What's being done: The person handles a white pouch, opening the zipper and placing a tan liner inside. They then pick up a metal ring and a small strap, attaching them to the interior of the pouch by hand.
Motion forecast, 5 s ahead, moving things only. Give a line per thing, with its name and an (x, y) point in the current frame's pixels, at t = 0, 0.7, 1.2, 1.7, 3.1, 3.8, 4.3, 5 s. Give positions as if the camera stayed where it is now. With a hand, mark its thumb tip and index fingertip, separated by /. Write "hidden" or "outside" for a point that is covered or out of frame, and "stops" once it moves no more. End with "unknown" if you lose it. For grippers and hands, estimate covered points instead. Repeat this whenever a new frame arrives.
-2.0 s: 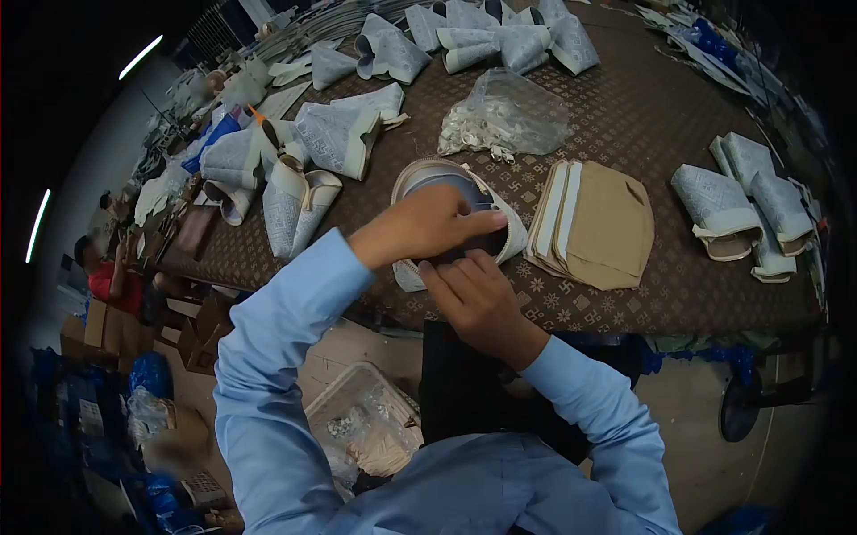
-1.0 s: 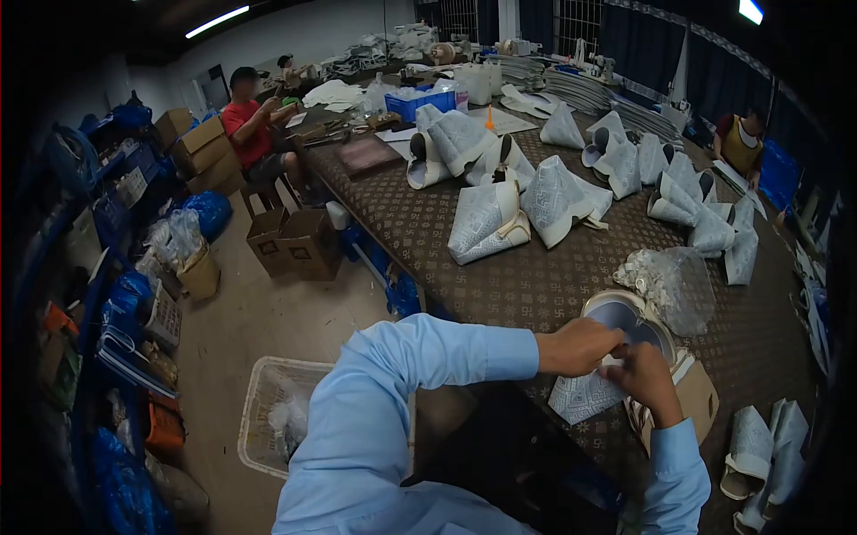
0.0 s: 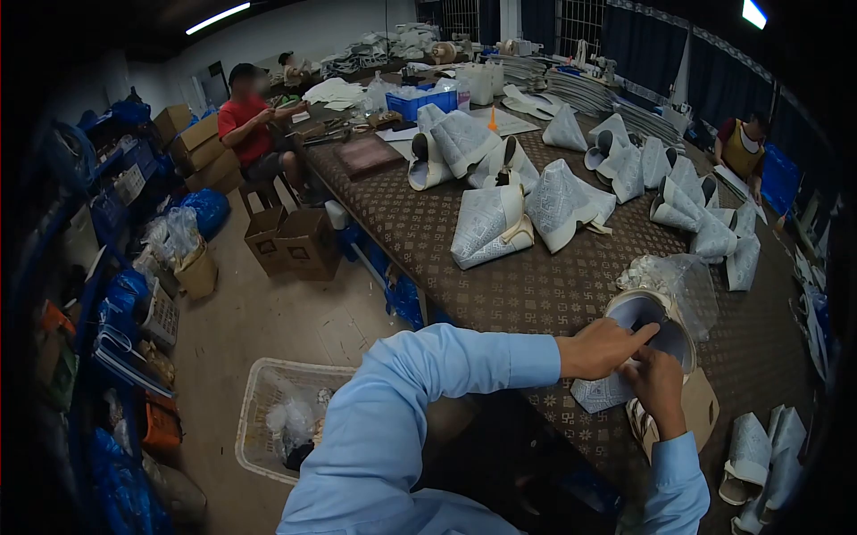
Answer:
left hand: (617, 364)/(652, 328) (620, 372)/(655, 346) (622, 363)/(651, 325) (618, 363)/(649, 311) (618, 367)/(650, 352) (613, 356)/(653, 325) (620, 360)/(656, 328) (596, 383)/(640, 356)
right hand: (624, 371)/(633, 356) (621, 376)/(629, 363) (621, 370)/(629, 355) (622, 372)/(628, 370) (622, 368)/(626, 359) (624, 364)/(626, 341) (626, 365)/(629, 353) (616, 399)/(621, 396)

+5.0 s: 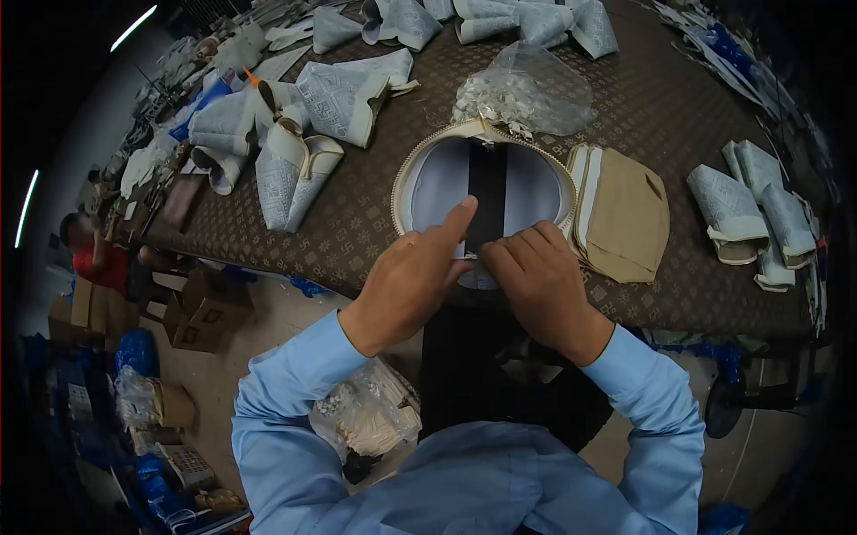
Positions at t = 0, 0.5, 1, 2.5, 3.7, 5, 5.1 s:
white patterned zipper pouch: (482, 201) (482, 204) (472, 200) (406, 141) (437, 133) stops
small white strap tab with metal ring: hidden hidden hidden (537, 176) (548, 168) (527, 190) (523, 193)
small white strap tab with metal ring: hidden hidden hidden (544, 171) (524, 149) (521, 156) (520, 157)
left hand: (455, 266)/(473, 207) (474, 225)/(492, 178) (471, 232)/(484, 199) (443, 154)/(440, 147) (555, 173)/(556, 152) (534, 168)/(531, 168) (527, 169)/(527, 168)
right hand: (493, 266)/(495, 260) (495, 225)/(490, 201) (551, 150)/(548, 143) (561, 165)/(550, 160) (570, 163)/(560, 163) stops

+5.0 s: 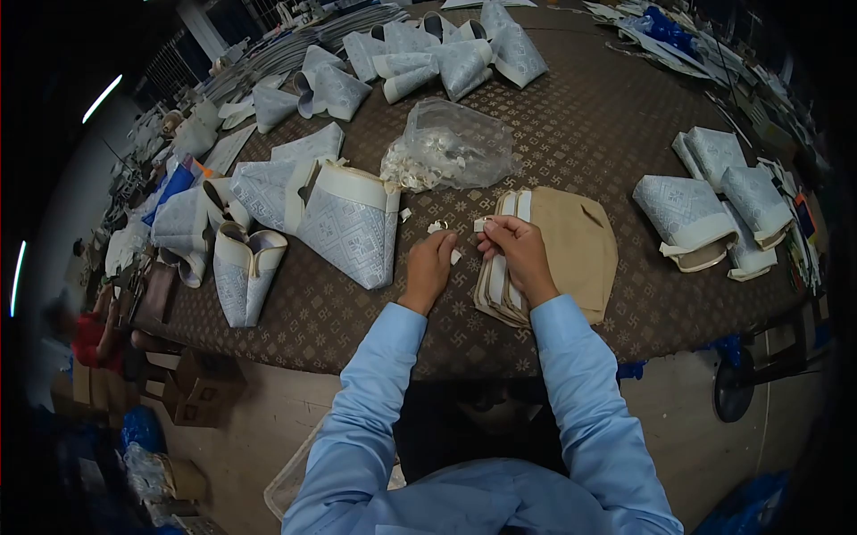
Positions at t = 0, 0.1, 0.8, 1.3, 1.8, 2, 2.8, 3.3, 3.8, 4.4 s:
white patterned zipper pouch: (352, 222) (352, 222) (362, 248) (347, 296) (351, 301) (349, 300) (353, 297) (356, 299) (357, 299) (365, 300)
small white strap tab with metal ring: (482, 225) (483, 225) (462, 233) (320, 270) (322, 288) (324, 288) (331, 281) (338, 294) (342, 298) (345, 289)
left hand: (452, 237)/(452, 235) (446, 238)/(449, 236) (353, 271)/(334, 242) (339, 333)/(330, 317) (333, 306)/(330, 300) (335, 303)/(330, 296) (349, 328)/(328, 300) (352, 326)/(332, 308) (352, 325)/(334, 310) (348, 316)/(337, 306)
right hand: (489, 224)/(481, 222) (489, 224)/(483, 224) (470, 234)/(464, 229) (315, 275)/(325, 269) (321, 286)/(328, 286) (322, 283)/(329, 282) (332, 276)/(336, 271) (333, 290)/(339, 285) (336, 292)/(343, 287) (339, 290)/(348, 286)

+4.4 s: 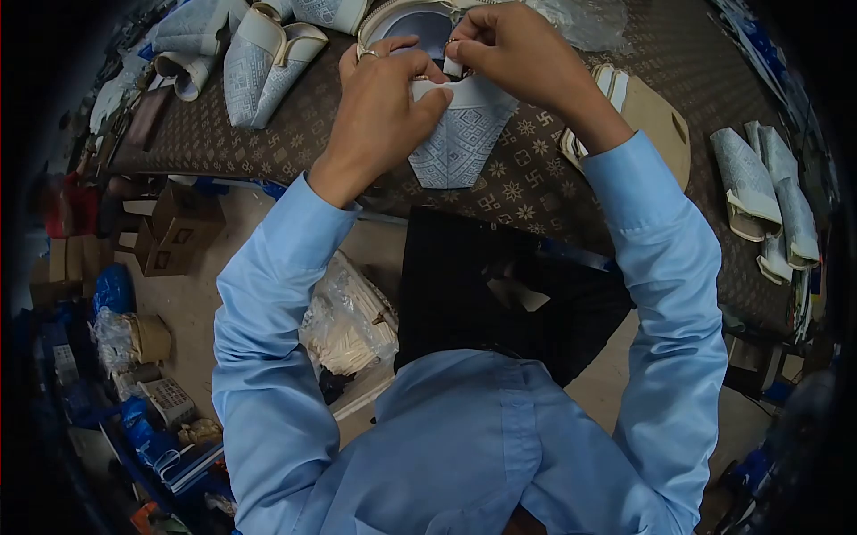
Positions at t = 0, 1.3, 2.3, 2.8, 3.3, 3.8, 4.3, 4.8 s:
white patterned zipper pouch: (449, 96) (450, 95) (441, 91) (451, 87) (451, 82) (446, 71) (423, 76) (443, 78)
small white strap tab with metal ring: (453, 62) (452, 61) (452, 71) (454, 76) (446, 79) (453, 94) (447, 102) (463, 130)
left hand: (445, 95)/(430, 80) (448, 94)/(435, 32) (449, 93)/(437, 40) (451, 101)/(433, 50) (445, 105)/(441, 78) (447, 117)/(422, 111) (439, 124)/(415, 112) (461, 157)/(434, 136)
right hand: (446, 58)/(455, 60) (450, 48)/(463, 50) (453, 64)/(458, 67) (462, 92)/(454, 75) (458, 91)/(446, 54) (464, 115)/(458, 88) (458, 118)/(470, 104) (477, 144)/(481, 131)

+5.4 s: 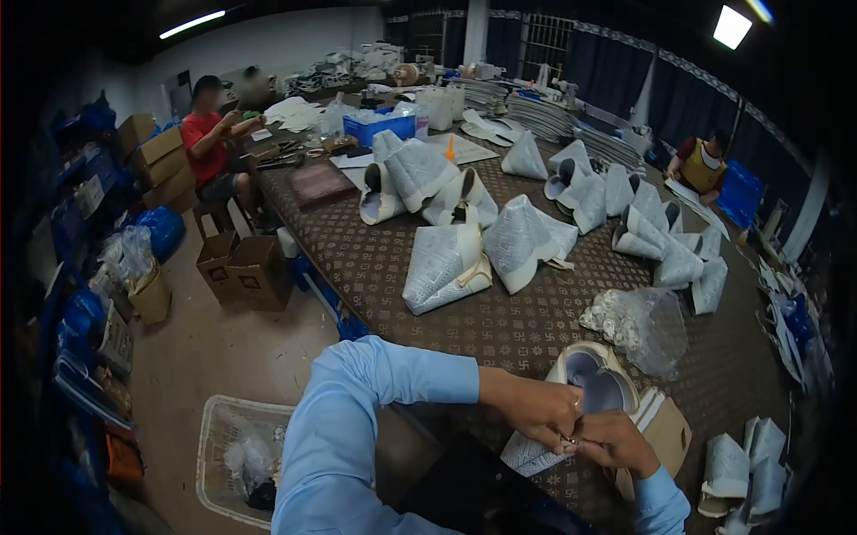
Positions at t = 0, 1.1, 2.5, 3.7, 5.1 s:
white patterned zipper pouch: (573, 405) (583, 390) (578, 393) (585, 393) (587, 398)
small white strap tab with metal ring: (569, 443) hidden (609, 350) (613, 343) (617, 350)
small white strap tab with metal ring: hidden (632, 428) hidden (632, 389) (580, 413)
left hand: (552, 457)/(544, 439) (588, 424)/(583, 404) (561, 404)/(556, 400) (570, 404)/(574, 397) (563, 433)/(567, 419)
right hand: (574, 450)/(574, 442) (544, 479)/(553, 465) (571, 408)/(577, 408) (641, 386)/(631, 390) (595, 415)/(597, 412)

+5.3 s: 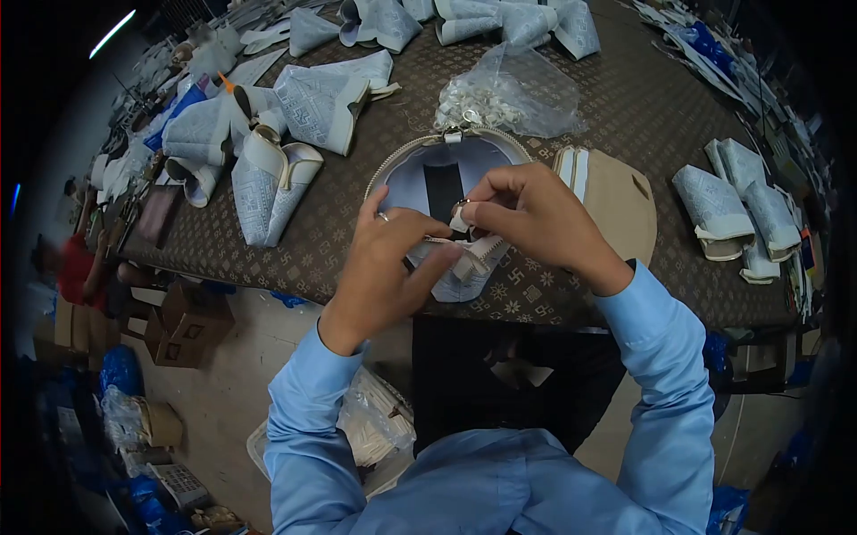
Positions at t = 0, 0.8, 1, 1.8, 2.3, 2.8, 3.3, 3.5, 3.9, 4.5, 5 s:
white patterned zipper pouch: (451, 211) (453, 215) (452, 218) (450, 220) (452, 217) (449, 224) (447, 228) (448, 230) (449, 229) (455, 231) (449, 234)
small white strap tab with metal ring: (453, 135) (450, 136) (449, 136) (449, 138) (452, 141) (448, 143) (446, 146) (448, 147) (454, 151) (462, 158) (458, 160)
small white strap tab with metal ring: (459, 218) (457, 184) (454, 187) (467, 185) (462, 214) (455, 211) (451, 214) (455, 222) (460, 223) (454, 238) (450, 240)
left hand: (449, 262)/(438, 236) (461, 202)/(451, 179) (456, 204)/(447, 183) (446, 245)/(446, 233) (461, 245)/(439, 227) (459, 246)/(439, 230) (461, 247)/(437, 231) (465, 249)/(439, 234) (465, 253)/(439, 238) (459, 259)/(442, 247) (444, 259)/(428, 247)
right hand: (466, 215)/(471, 216) (465, 166)/(470, 187) (460, 185)/(466, 192) (471, 179)/(481, 185) (468, 213)/(478, 207) (460, 214)/(462, 209) (456, 216)/(459, 213) (459, 220)/(461, 219) (461, 225)/(463, 224) (468, 241)/(465, 235) (462, 249)/(455, 222)

